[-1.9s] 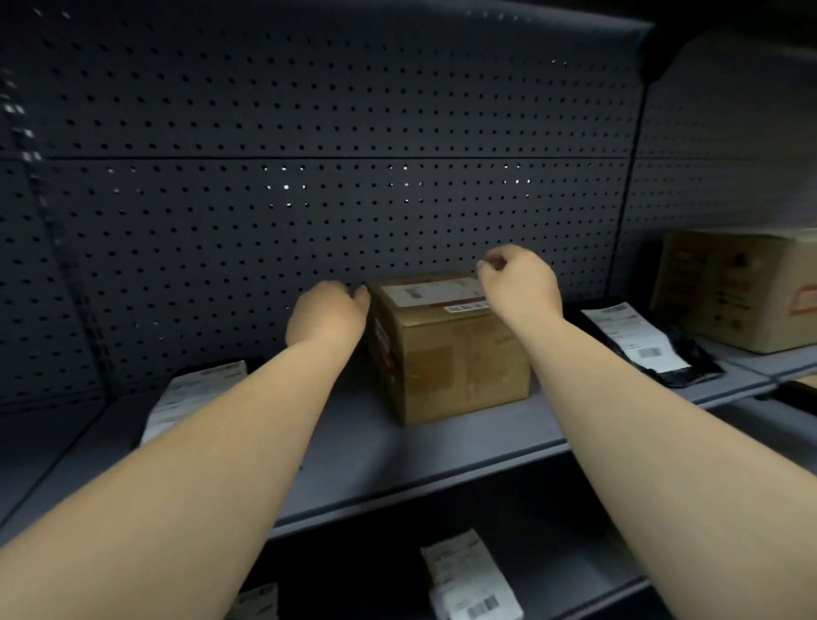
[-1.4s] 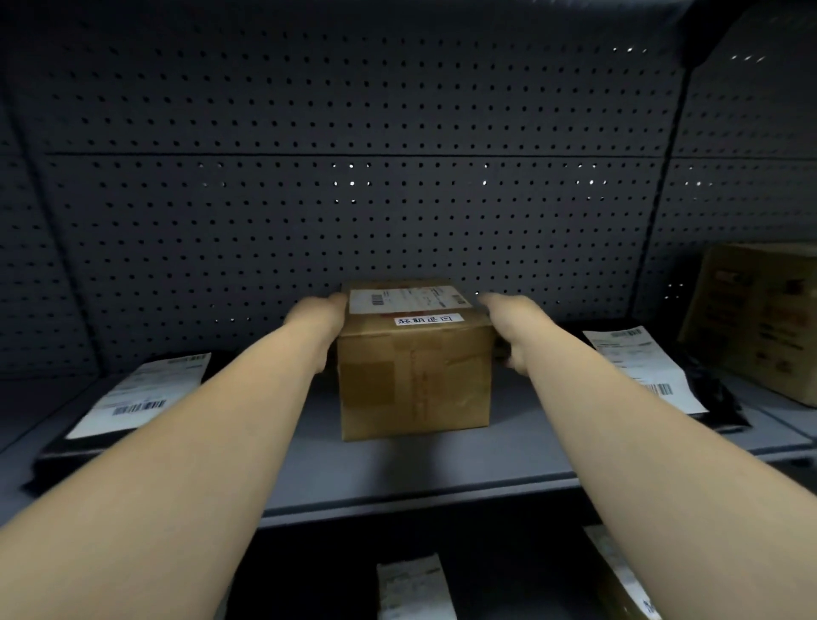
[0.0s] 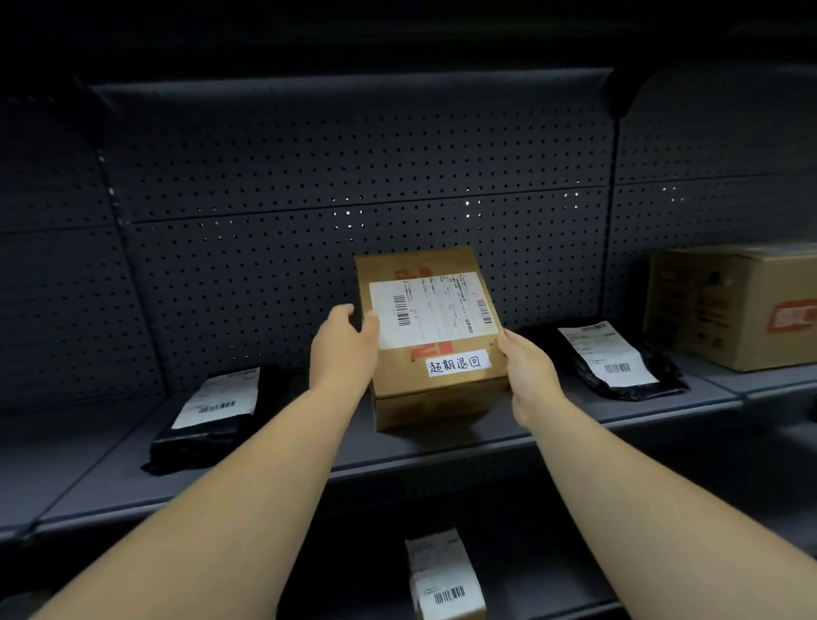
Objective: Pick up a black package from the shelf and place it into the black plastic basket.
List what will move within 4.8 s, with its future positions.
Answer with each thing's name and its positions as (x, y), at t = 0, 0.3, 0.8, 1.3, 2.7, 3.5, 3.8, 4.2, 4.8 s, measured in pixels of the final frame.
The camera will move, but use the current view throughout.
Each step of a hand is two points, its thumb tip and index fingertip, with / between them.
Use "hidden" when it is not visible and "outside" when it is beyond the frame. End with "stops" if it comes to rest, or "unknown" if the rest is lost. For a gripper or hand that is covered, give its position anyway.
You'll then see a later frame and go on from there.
small cardboard box with white labels: (430, 335) (434, 336) (438, 340) (405, 328) (350, 346) (553, 282) outside outside outside
left hand: (366, 306)/(347, 298) (400, 254)/(382, 238) (431, 248)/(413, 255) (372, 236)/(356, 239) (256, 325)/(268, 339) (444, 254)/(457, 278) (665, 252)/(669, 274) outside outside
right hand: (499, 334)/(479, 327) (500, 338)/(481, 327) (498, 342)/(484, 330) (476, 316)/(471, 347) (443, 323)/(432, 314) (674, 262)/(645, 260) outside outside outside

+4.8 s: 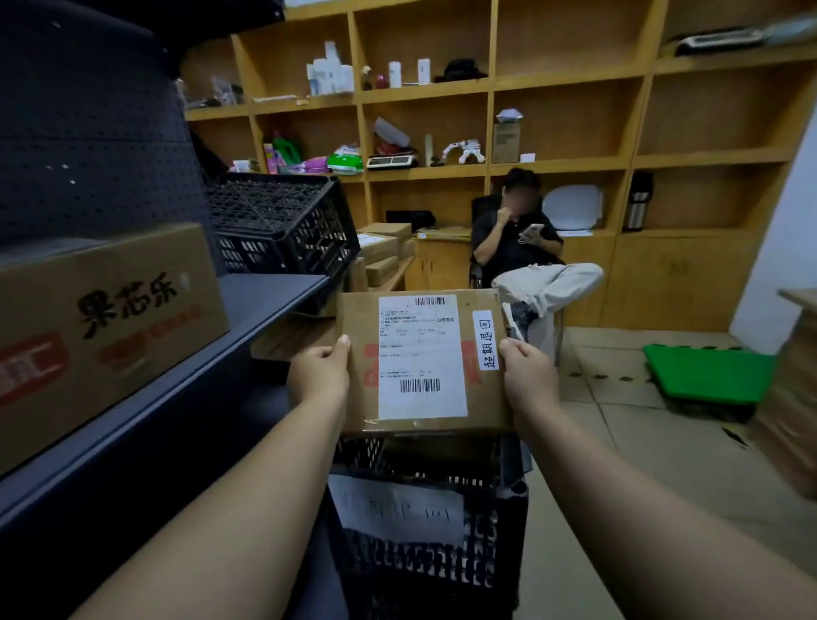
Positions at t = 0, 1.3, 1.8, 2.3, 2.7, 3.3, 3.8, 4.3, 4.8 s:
small cardboard box with white labels: (424, 362) (412, 417) (416, 434) (420, 458) (422, 468) (420, 474) (419, 468) stops
left hand: (339, 330)/(346, 353) (371, 407)/(372, 427) (378, 423)/(375, 442) (382, 448)/(376, 459) (379, 458)/(374, 467) (373, 467)/(370, 475) (370, 455)/(370, 459) (382, 388)/(380, 392) (344, 350)/(332, 360)
right hand: (503, 342)/(482, 353) (477, 413)/(468, 426) (483, 444)/(475, 451) (480, 467)/(475, 474) (479, 473)/(475, 480) (475, 478)/(472, 488) (481, 468)/(479, 474) (444, 398)/(444, 400) (401, 358)/(401, 365)

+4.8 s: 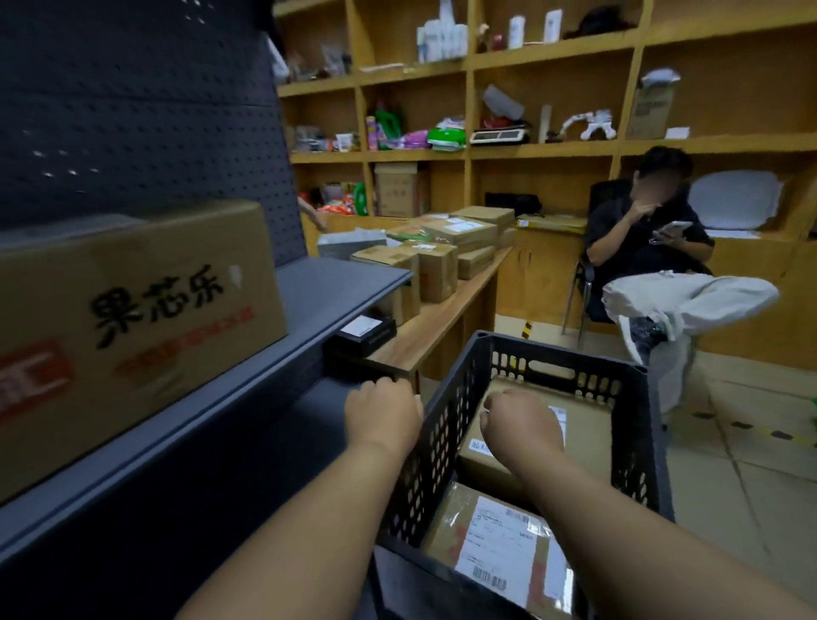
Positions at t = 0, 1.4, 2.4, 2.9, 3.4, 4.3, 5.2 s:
right hand: (492, 406)/(490, 412) outside outside outside outside unknown

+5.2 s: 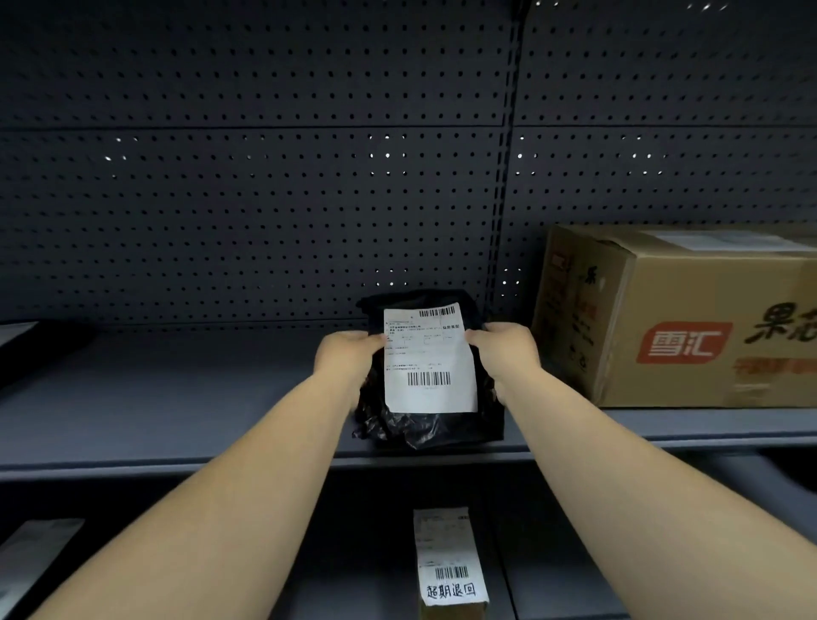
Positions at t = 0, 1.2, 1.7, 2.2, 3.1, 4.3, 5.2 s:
large cardboard box with red logo: (683, 316) (683, 316) (683, 316) (683, 316) (683, 316) (755, 253) (755, 304)
left hand: (389, 334)/(378, 334) (371, 323)/(357, 326) (408, 317)/(387, 324) (526, 289)/(492, 309) (631, 210)/(617, 246) (640, 204)/(604, 194) (623, 223)/(590, 222)
right hand: (466, 334)/(459, 335) (460, 317)/(466, 306) (472, 328)/(477, 318) (619, 322)/(622, 312) outside outside outside

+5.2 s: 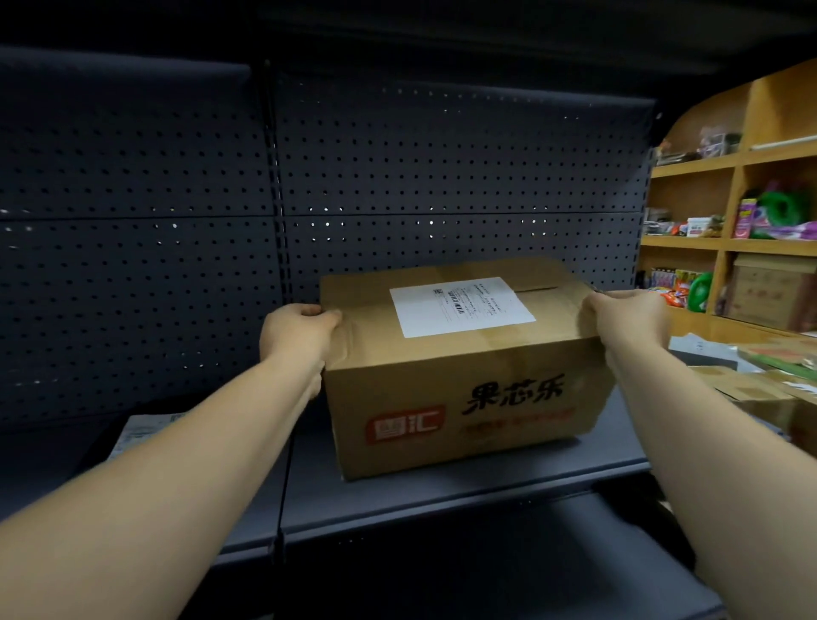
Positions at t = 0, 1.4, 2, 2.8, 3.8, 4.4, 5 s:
large cardboard box with red logo: (462, 368) (467, 389) (467, 389) hidden hidden hidden hidden
left hand: (338, 305)/(322, 304) (308, 300)/(298, 322) (25, 400)/outside unknown
right hand: (591, 296)/(594, 300) (523, 270)/(531, 273) (228, 353)/(243, 361) unknown

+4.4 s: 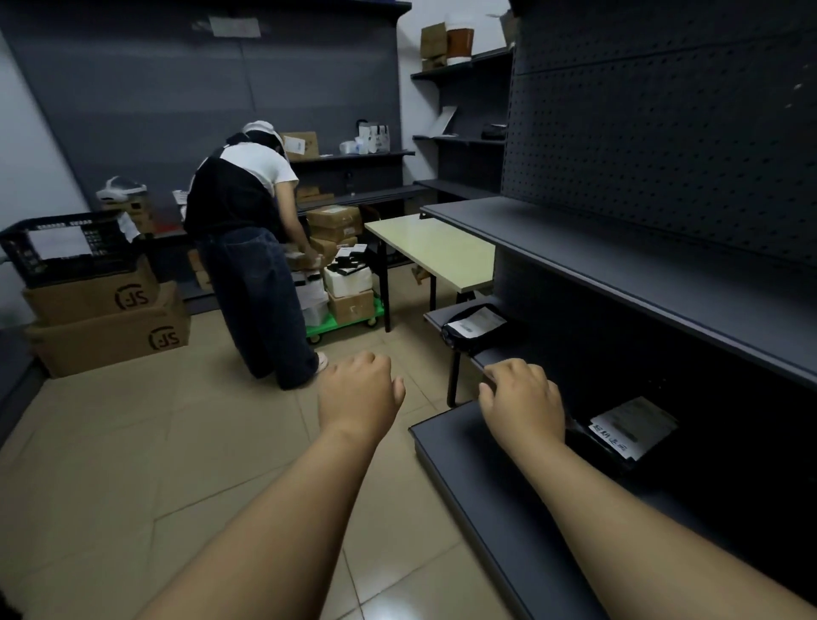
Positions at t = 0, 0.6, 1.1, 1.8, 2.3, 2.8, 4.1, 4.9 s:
left hand: (397, 369)/(382, 363) (377, 304)/(372, 303) (412, 288)/(409, 287) (436, 288)/(434, 288) (448, 301)/(450, 301) (461, 312)/(460, 315) (451, 308)/(455, 308) (463, 322)/(465, 322)
right hand: (482, 380)/(486, 364) (436, 326)/(447, 319) (454, 310)/(465, 304) (474, 309)/(485, 305) (473, 320)/(484, 319) (483, 330)/(496, 332) (469, 327)/(475, 326) (483, 342)/(492, 348)

